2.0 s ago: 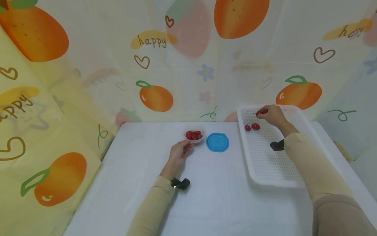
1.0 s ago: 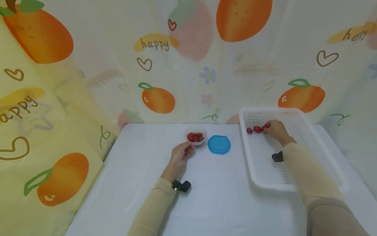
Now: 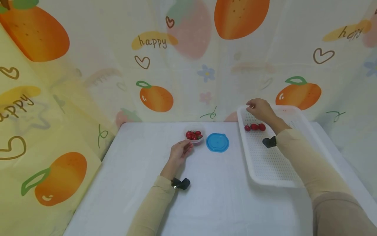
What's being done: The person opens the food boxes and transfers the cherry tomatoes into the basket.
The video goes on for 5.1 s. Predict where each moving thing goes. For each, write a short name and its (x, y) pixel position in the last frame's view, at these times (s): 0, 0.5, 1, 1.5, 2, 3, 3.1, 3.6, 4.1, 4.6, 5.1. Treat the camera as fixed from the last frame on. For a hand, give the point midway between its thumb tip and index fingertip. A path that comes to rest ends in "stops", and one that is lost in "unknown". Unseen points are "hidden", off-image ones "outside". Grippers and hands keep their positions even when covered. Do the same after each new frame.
red cherry tomato: hidden hidden hidden hidden hidden (192, 132) (193, 132) (194, 126) (205, 117) (229, 106) (252, 108)
right hand: (243, 107) (220, 109) (198, 120) (189, 131) (187, 137) (186, 136) (187, 135) (191, 127) (202, 117) (226, 107) (247, 109)

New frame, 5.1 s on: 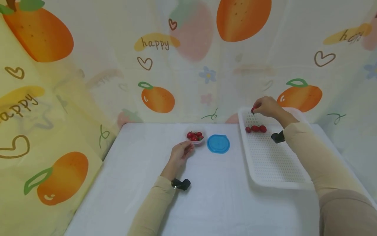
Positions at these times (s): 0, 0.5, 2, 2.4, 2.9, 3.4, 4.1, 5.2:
red cherry tomato: (253, 109) (269, 123) (270, 130) stops
right hand: (248, 110) (264, 124) (265, 129) (264, 129) (262, 122) (250, 112) (226, 111) (192, 133)

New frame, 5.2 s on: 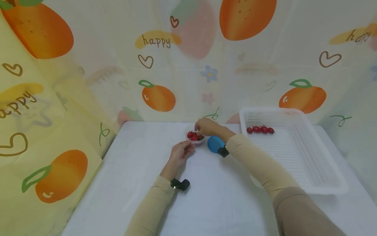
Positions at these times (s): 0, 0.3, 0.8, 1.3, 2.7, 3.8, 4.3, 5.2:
red cherry tomato: hidden hidden hidden (193, 138) (203, 125) (252, 113) (269, 118) (277, 128)
right hand: (193, 133) (191, 137) (192, 139) (191, 140) (199, 125) (247, 112) (265, 118) (274, 129)

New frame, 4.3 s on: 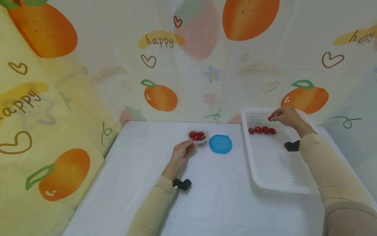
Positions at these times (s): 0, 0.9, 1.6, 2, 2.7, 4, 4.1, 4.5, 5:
red cherry tomato: (271, 118) (279, 128) stops
right hand: (267, 118) (276, 129) (276, 129) (266, 117) (230, 110) (197, 136) stops

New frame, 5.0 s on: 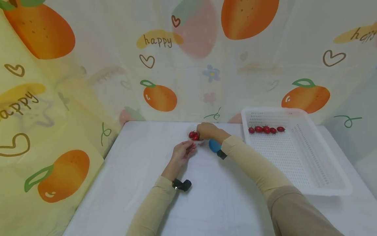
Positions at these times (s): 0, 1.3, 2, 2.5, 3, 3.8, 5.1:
red cherry tomato: (200, 136) (212, 119) (234, 115) (252, 117) (259, 129) (259, 136) (259, 137)
right hand: (197, 137) (205, 123) (226, 117) (242, 119) (251, 131) (250, 137) (238, 114)

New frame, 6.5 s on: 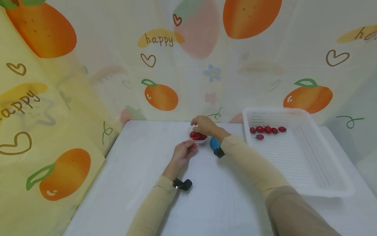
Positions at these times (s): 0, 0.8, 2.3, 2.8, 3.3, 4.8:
red cherry tomato: hidden (192, 132) (195, 131) (198, 128) (212, 125) (207, 124)
right hand: (188, 127) (187, 133) (189, 134) (194, 129) (206, 120) (204, 125)

